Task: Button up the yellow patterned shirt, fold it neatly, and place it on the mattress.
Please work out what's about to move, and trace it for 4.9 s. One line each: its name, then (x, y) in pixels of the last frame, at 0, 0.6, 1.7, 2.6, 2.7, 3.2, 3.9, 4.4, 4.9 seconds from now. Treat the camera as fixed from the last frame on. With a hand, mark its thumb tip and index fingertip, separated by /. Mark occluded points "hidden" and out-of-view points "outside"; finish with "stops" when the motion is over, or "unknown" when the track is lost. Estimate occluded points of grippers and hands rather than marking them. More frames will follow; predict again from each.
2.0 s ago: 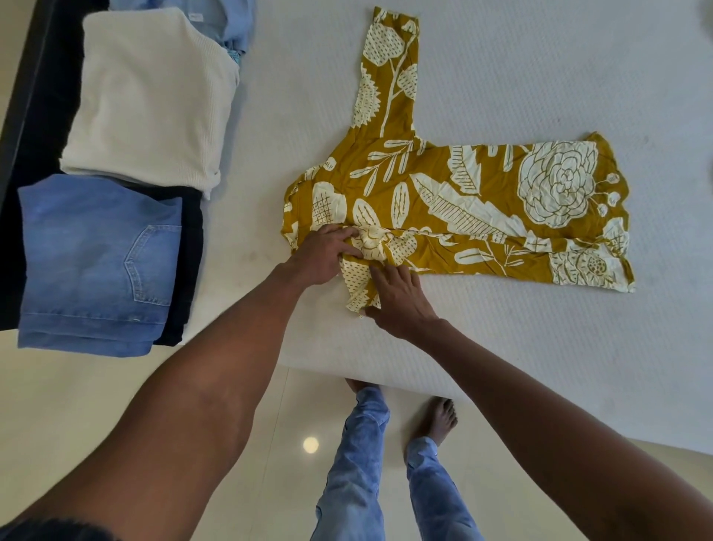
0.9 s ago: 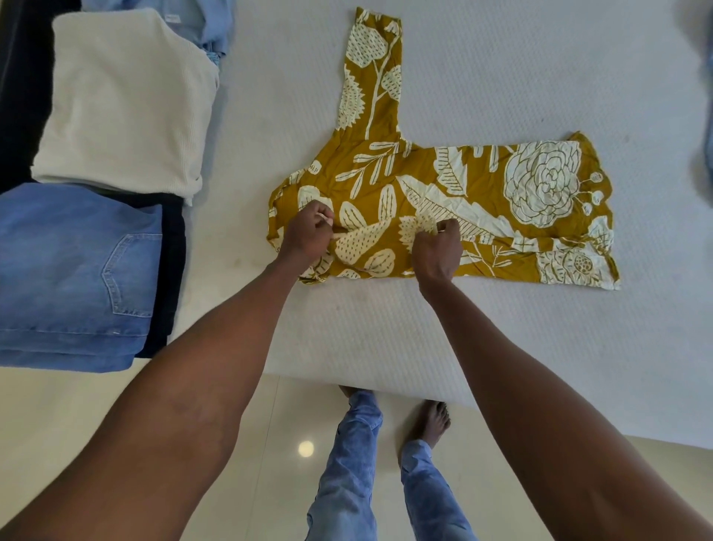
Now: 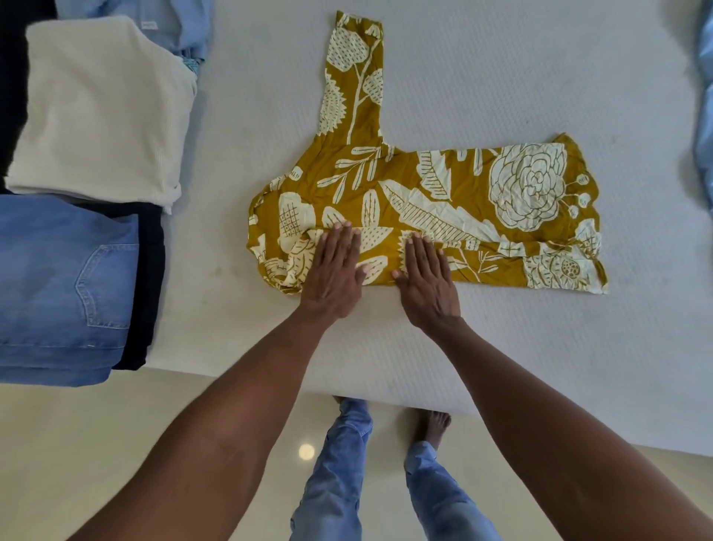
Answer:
yellow floral patterned shirt: (426, 212) (429, 208) (438, 210) (443, 242) (442, 243) (428, 239) (407, 251) (418, 251) (417, 246)
left hand: (365, 268)/(353, 231) (391, 198)/(389, 184) (388, 145)/(387, 147) (435, 236)/(426, 229) (434, 234)/(422, 234) (357, 218)/(354, 221) (279, 209)/(325, 233) (324, 258)/(315, 254) (310, 271)/(337, 239)
right hand: (398, 269)/(413, 240) (506, 210)/(508, 198) (586, 151)/(580, 150) (531, 246)/(528, 239) (525, 236)/(527, 235) (439, 185)/(437, 189) (335, 191)/(334, 188) (366, 307)/(359, 306) (336, 402)/(334, 359)

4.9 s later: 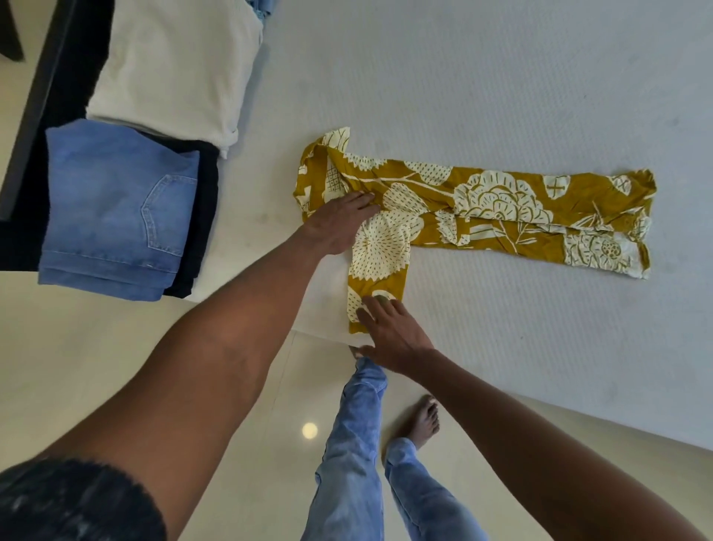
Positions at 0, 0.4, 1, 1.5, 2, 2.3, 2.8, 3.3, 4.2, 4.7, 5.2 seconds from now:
yellow floral patterned shirt: (459, 209) (461, 209) (458, 200) (461, 203) (459, 206) (476, 207) (478, 207) (481, 209) (380, 203) (378, 197) (372, 199)
left hand: (351, 225)/(380, 196) (350, 221)/(378, 200) (369, 180)/(369, 182) (379, 176)/(386, 148) (412, 222)/(415, 186) (475, 225)/(467, 186) (664, 285)/(611, 218) (634, 231)/(622, 211) (341, 212)/(347, 209) (334, 212)/(319, 228) (322, 231)/(313, 232)
right hand: (363, 352)/(364, 312) (385, 320)/(371, 301) (486, 149)/(482, 153) (499, 207)/(521, 191) (469, 214)/(488, 191) (554, 227)/(566, 209) (659, 178)/(659, 159) (632, 191)/(632, 191) (337, 135)/(341, 162) (361, 142)/(361, 128) (342, 148)/(339, 140)

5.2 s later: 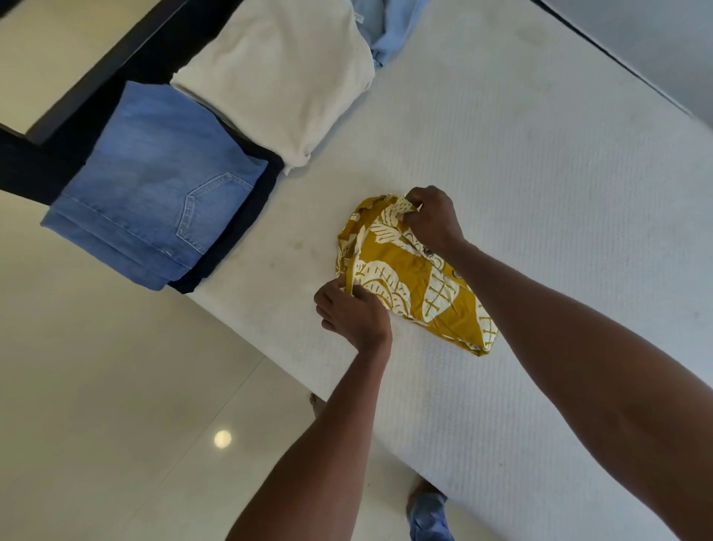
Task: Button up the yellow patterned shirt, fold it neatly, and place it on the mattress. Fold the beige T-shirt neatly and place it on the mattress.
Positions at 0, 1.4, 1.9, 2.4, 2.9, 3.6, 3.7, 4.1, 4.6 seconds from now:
yellow floral patterned shirt: (414, 277) (413, 278) (412, 276) (431, 266) (488, 106) outside outside outside outside
left hand: (355, 287)/(344, 283) (343, 279)/(347, 272) (392, 279)/(376, 289) (418, 275)/(401, 257) (518, 67)/(525, 33) outside outside outside (478, 356)/(494, 307)
right hand: (404, 217)/(404, 208) (405, 219)/(396, 201) (388, 239)/(409, 230) (462, 255)/(464, 235) (642, 87)/(630, 74) outside outside (404, 20)/outside outside

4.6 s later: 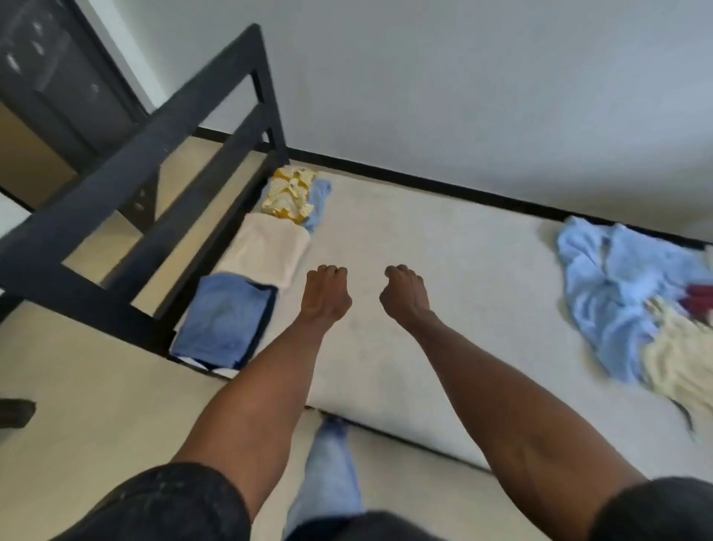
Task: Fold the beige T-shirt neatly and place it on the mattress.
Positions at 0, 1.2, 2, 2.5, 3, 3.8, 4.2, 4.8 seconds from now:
beige printed T-shirt: (682, 359) (682, 359) (683, 355) (680, 353) outside outside outside outside
left hand: (335, 289)/(341, 281) (702, 402)/(690, 387) outside outside/(704, 379) outside outside outside outside
right hand: (399, 292)/(391, 280) outside outside outside outside outside outside outside

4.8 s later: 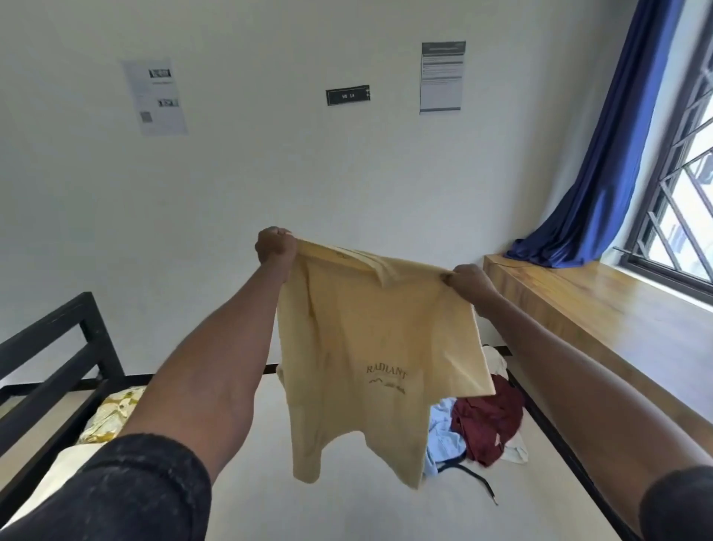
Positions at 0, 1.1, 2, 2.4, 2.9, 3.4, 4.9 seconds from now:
beige printed T-shirt: (373, 346) (331, 390) (313, 398) (287, 386) (274, 389) (289, 427) (369, 407)
left hand: (284, 241)/(293, 238) (324, 298)/(325, 304) (297, 278)/(291, 285) (247, 273)/(247, 286) (242, 273)/(246, 283) (241, 325)/(205, 309) (307, 376)/(287, 380)
right hand: (444, 282)/(451, 290) (370, 285)/(373, 294) (351, 342)/(354, 351) (321, 335)/(319, 333) (317, 322)/(314, 335) (315, 331)/(302, 332) (396, 361)/(411, 365)

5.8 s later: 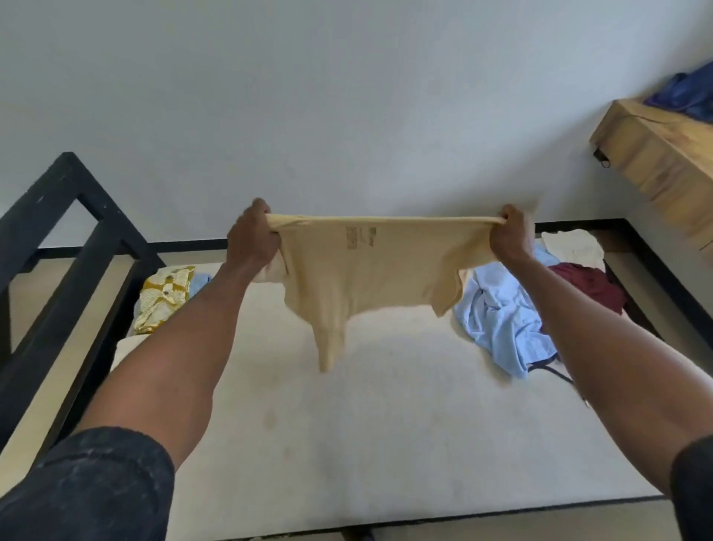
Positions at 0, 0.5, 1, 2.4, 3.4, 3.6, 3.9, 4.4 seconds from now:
beige printed T-shirt: (368, 265) (351, 357) (355, 390) (353, 393) (345, 386) (346, 394) (354, 390) (355, 393)
left hand: (270, 231)/(265, 217) (288, 432)/(295, 415) outside (295, 355)/(287, 358) (289, 322)/(282, 312) (283, 357)/(279, 348) (272, 425)/(265, 431) (304, 488)/(299, 490)
right hand: (508, 234)/(495, 226) (468, 389)/(458, 384) (477, 462)/(473, 458) (389, 355)/(390, 354) (318, 314)/(320, 300) (335, 346)/(344, 331) (337, 405)/(344, 384) (338, 491)/(348, 497)

